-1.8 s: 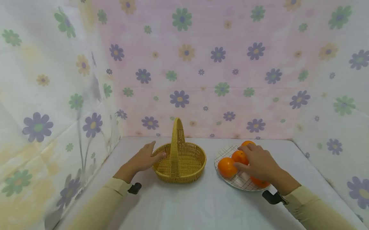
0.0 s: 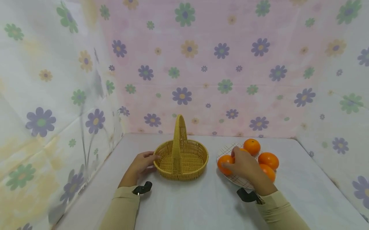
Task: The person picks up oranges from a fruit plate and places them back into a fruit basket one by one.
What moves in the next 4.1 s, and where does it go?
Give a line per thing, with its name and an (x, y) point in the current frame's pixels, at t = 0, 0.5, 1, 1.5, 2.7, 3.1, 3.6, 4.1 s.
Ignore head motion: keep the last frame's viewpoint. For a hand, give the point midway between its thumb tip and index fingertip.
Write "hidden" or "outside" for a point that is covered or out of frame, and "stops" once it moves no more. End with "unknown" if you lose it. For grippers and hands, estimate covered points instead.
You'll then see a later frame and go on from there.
orange: (226, 165) (224, 165) (222, 162) (221, 153) (197, 152) (191, 157) (189, 160) (188, 162)
right hand: (224, 162) (220, 166) (216, 161) (214, 151) (191, 151) (185, 157) (182, 160) (182, 160)

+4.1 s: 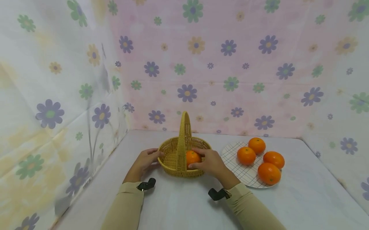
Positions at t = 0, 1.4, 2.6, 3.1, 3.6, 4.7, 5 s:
right hand: (186, 158) (187, 158) (213, 143) (230, 140) (235, 146) (236, 153) (235, 152)

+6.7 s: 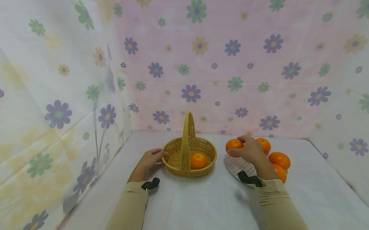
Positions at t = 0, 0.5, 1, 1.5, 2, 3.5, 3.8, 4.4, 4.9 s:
orange: (234, 148) (228, 147) (222, 146) (214, 146) (206, 152) (199, 160) stops
right hand: (229, 144) (223, 144) (216, 144) (207, 144) (200, 150) (194, 158) stops

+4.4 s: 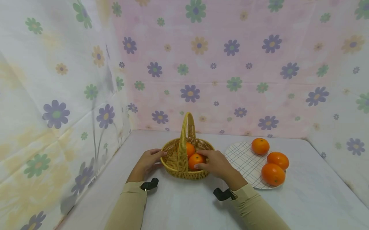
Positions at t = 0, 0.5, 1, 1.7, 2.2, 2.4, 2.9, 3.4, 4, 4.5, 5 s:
right hand: (191, 160) (191, 160) (192, 159) (192, 159) (192, 158) (194, 156) (204, 154) (222, 158) (252, 161) (268, 163) (270, 170)

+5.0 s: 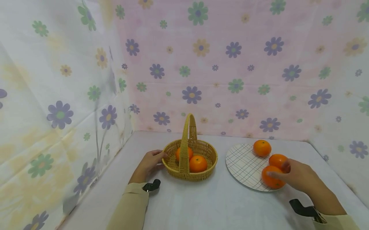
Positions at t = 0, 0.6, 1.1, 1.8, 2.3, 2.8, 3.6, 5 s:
orange: (273, 177) (271, 176) (269, 167) (258, 149) (242, 141) (232, 139) (216, 147) (208, 155)
right hand: (272, 172) (268, 172) (265, 165) (253, 147) (237, 137) (227, 137) (212, 145) (202, 153)

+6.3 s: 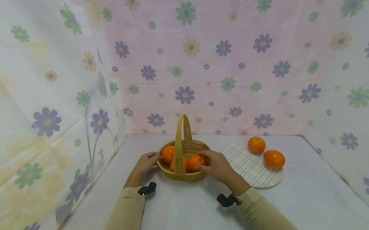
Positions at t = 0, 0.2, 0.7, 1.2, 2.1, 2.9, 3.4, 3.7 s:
right hand: (193, 161) (193, 161) (194, 159) (198, 157) (225, 140) (247, 134) (250, 137) (249, 139)

